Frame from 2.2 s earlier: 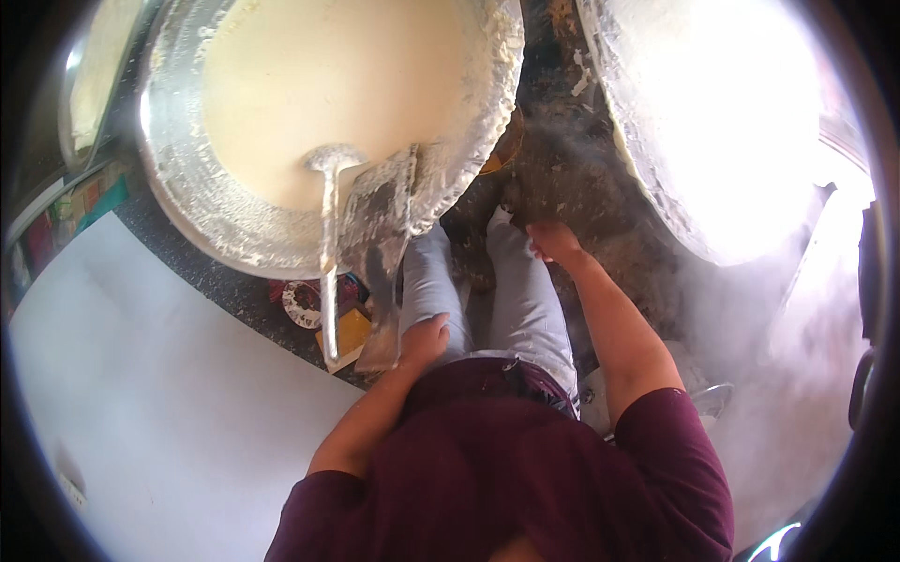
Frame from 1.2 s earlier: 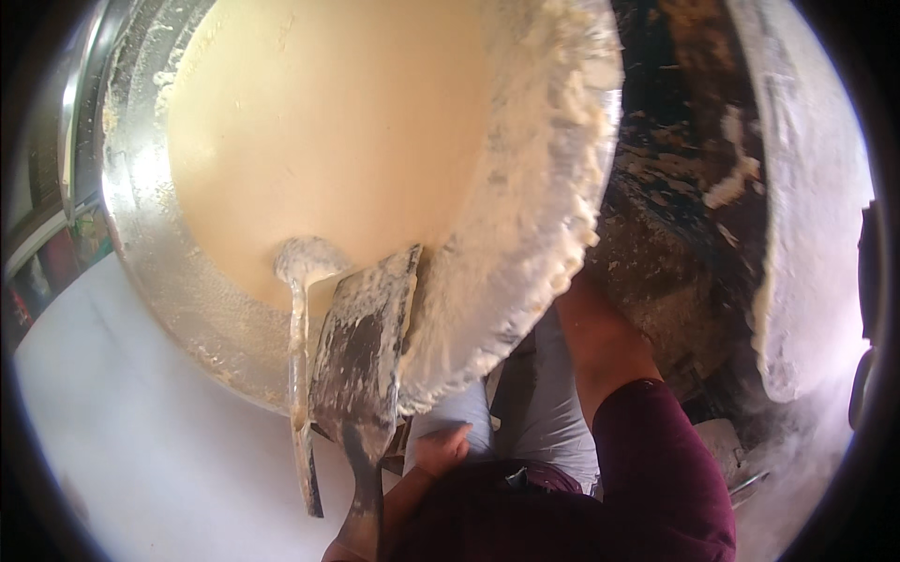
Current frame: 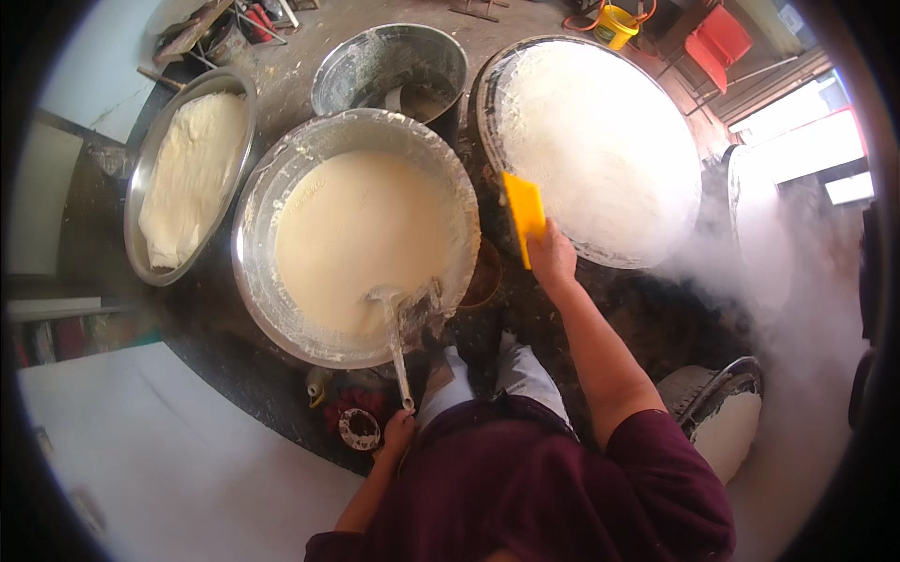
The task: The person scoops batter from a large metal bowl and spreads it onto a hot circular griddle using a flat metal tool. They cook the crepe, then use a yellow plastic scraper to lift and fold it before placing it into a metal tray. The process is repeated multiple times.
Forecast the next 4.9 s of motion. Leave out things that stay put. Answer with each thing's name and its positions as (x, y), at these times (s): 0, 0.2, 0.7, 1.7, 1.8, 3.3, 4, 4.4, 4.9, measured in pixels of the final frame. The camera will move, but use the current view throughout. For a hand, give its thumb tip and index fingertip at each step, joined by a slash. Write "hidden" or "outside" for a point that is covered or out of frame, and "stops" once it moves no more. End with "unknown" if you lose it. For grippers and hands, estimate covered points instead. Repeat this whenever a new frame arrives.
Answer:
yellow plastic scraper: (525, 215) (518, 225) (476, 294) (465, 214) (462, 208) (610, 299) (656, 245) (667, 250) (689, 171)
left hand: (410, 418)/(412, 412) (409, 415)/(412, 410) (394, 424)/(397, 416) (409, 423)/(413, 415) (409, 424)/(414, 416) (402, 416)/(406, 411) (515, 397)/(506, 395) (506, 359)/(501, 353) (528, 365)/(528, 360)
right hand: (531, 238)/(541, 230) (530, 241)/(542, 234) (492, 313)/(474, 291) (474, 242)/(469, 216) (468, 233)/(465, 208) (600, 315)/(603, 306) (643, 271)/(665, 255) (661, 280)/(670, 258) (699, 195)/(693, 180)

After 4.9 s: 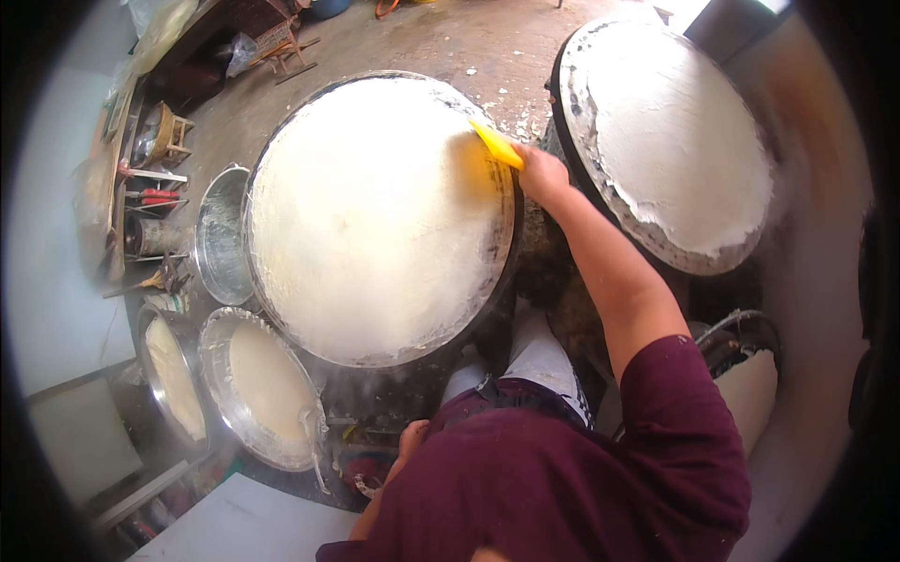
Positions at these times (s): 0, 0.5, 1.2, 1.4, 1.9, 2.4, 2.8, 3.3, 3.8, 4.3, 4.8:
yellow plastic scraper: (496, 145) (517, 196) (577, 248) (571, 263) (712, 277) (646, 257) (699, 229) (755, 192) (665, 192) (660, 84) (757, 177)
large thin crepe: (672, 138) (672, 138) (672, 138) (672, 138) (672, 138) (696, 135) (725, 131) (712, 78) (678, 42) (709, 39) (719, 89)
left hand: (425, 428)/(428, 422) (441, 405)/(438, 392) (442, 350)/(450, 332) (454, 351)/(463, 338) (496, 259)/(501, 260) (688, 213)/(694, 199) (729, 148)/(731, 152) (738, 39)/(733, 33) (685, 15)/(678, 11) outside (740, 113)/(744, 112)
right hand: (528, 165)/(514, 147) (540, 222)/(532, 200) (584, 244)/(594, 241) (582, 269)/(593, 255) (719, 281)/(719, 284) (652, 241)/(658, 228) (705, 275)/(709, 252) (760, 223)/(760, 199) (673, 215)/(667, 202) (655, 81)/(658, 80) (757, 196)/(759, 191)

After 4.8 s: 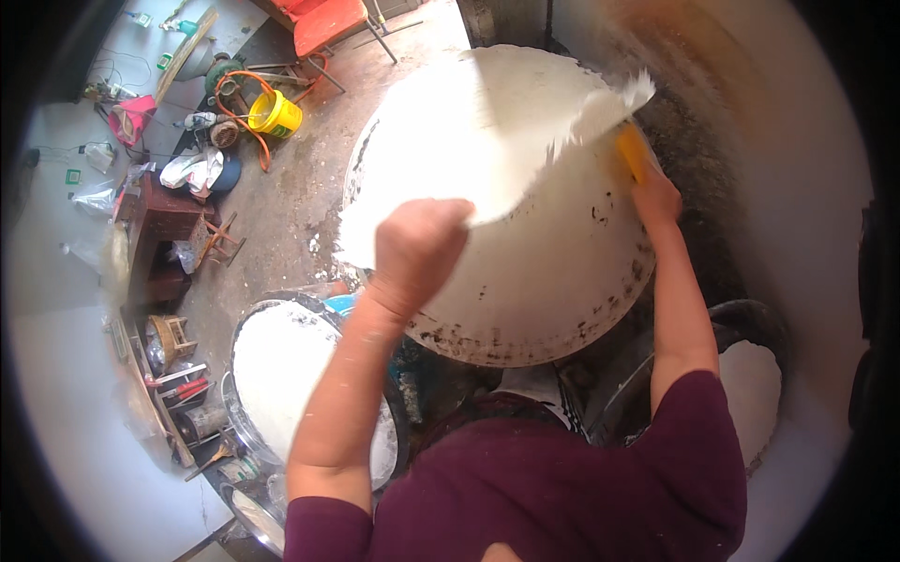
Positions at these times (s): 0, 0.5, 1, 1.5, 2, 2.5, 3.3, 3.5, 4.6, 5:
yellow plastic scraper: (631, 152) (567, 345) (442, 374) (449, 103) (597, 259) (496, 380) (480, 465) (463, 484) (479, 495) (444, 476)
large thin crepe: (478, 140) (459, 310) (295, 400) (226, 463) (259, 503) (265, 538) (238, 533) (251, 533) (274, 524) (274, 524)
left hand: (460, 221)/(463, 218) (451, 404)/(454, 402) (191, 498)/(183, 487) (154, 537)/(152, 530) (175, 540)/(168, 532) outside outside outside (333, 545)/(332, 540) (396, 553)/(385, 547)
right hand: (641, 178)/(644, 165) (580, 376)/(578, 354) (444, 359)/(435, 348) (466, 116)/(472, 104) (610, 296)/(619, 276) (500, 404)/(492, 395) (475, 483)/(470, 475) (456, 501)/(452, 493) (472, 508)/(469, 498) (438, 487)/(441, 477)

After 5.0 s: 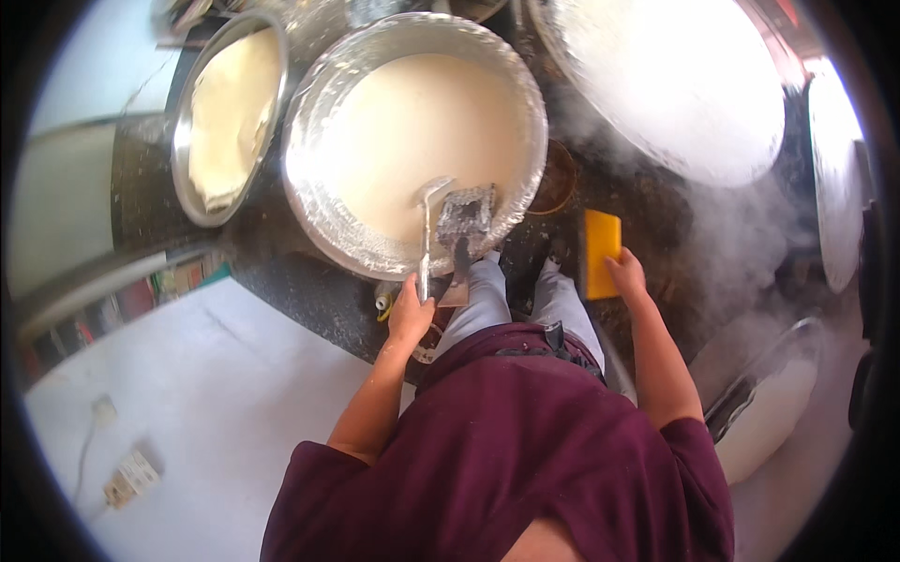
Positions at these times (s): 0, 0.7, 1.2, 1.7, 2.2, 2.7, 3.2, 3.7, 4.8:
yellow plastic scraper: (600, 254) hidden hidden hidden hidden hidden (489, 236) stops
metal ladle: (427, 236) (410, 241) (414, 238) (421, 235) (421, 237) (416, 233) (449, 181) (468, 186) (484, 173)
flat metal spreader with handle: (465, 228) (465, 228) (472, 218) (555, 189) (590, 176) (580, 203) (592, 184) (577, 164) (562, 180)
left hand: (432, 300)/(413, 277) (399, 298)/(390, 273) (406, 288)/(399, 269) (406, 288)/(401, 270) (401, 287)/(398, 269) (408, 287)/(400, 271) (451, 227)/(440, 216) (460, 215)/(462, 216) (431, 240)/(446, 228)
right hand: (608, 259)/(612, 252) (481, 273)/(477, 272) (478, 247)/(473, 251) (605, 282)/(613, 288) (678, 232)/(662, 195) (611, 264)/(619, 276) (636, 240)/(639, 265) (624, 218)/(632, 243) (593, 210)/(594, 241)

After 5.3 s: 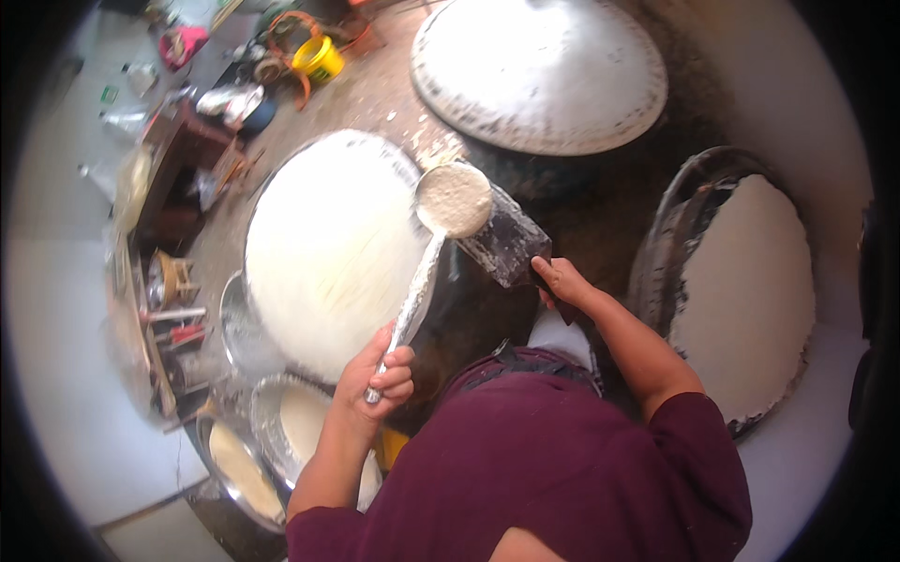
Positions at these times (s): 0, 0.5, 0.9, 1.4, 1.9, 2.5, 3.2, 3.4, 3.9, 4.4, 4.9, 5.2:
metal ladle: (425, 270) (530, 105) (515, 84) (519, 94) (285, 313) (368, 469) (357, 443) (360, 446) (349, 437) (349, 437) hidden hidden
flat metal spreader with handle: (503, 239) (596, 120) (589, 142) (586, 158) (642, 136) (638, 122) (639, 115) (557, 128) (649, 102) (644, 100) (538, 102) (655, 84)
left hand: (386, 330)/(399, 320) (505, 168)/(495, 144) (500, 179)/(488, 155) (498, 141)/(500, 157) (297, 370)/(304, 385) (378, 480)/(382, 480) (372, 451)/(369, 447) (374, 451)/(375, 448) (391, 410)/(395, 409) (372, 372)/(377, 373) (386, 379)/(392, 380) (371, 379)/(376, 379)
right hand: (534, 259)/(539, 288) (622, 178)/(624, 174) (620, 201)/(633, 180) (599, 214)/(608, 204) (644, 187)/(644, 191) (640, 166)/(643, 168) (639, 157)/(640, 162) (588, 174)/(592, 163) (651, 147)/(653, 151) (652, 145)/(665, 129) (596, 147)/(597, 121) (655, 127)/(659, 134)

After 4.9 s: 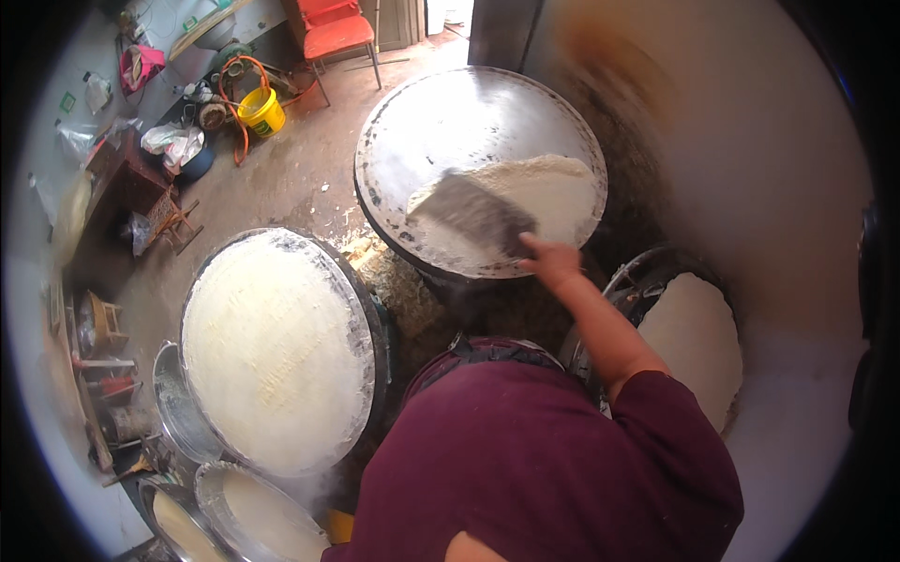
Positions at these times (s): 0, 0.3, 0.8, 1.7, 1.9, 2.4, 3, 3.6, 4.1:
flat metal spreader with handle: (478, 216) (596, 194) (565, 185) (581, 176) (446, 211) (540, 167) (586, 163) (591, 162) (481, 140)
left hand: (327, 467)/(332, 467) (314, 468)/(318, 467) (325, 470)/(330, 470) (320, 466)/(324, 466) (331, 454)/(335, 455) (413, 409)/(411, 408) (411, 349)/(413, 343) (410, 361)/(412, 354) (412, 354)/(416, 351)
right hand: (530, 265)/(534, 238) (590, 240)/(593, 241) (577, 233)/(589, 215) (580, 212)/(577, 215) (500, 239)/(499, 217) (554, 206)/(552, 204) (583, 197)/(584, 199) (590, 192)/(597, 190) (522, 184)/(523, 165)

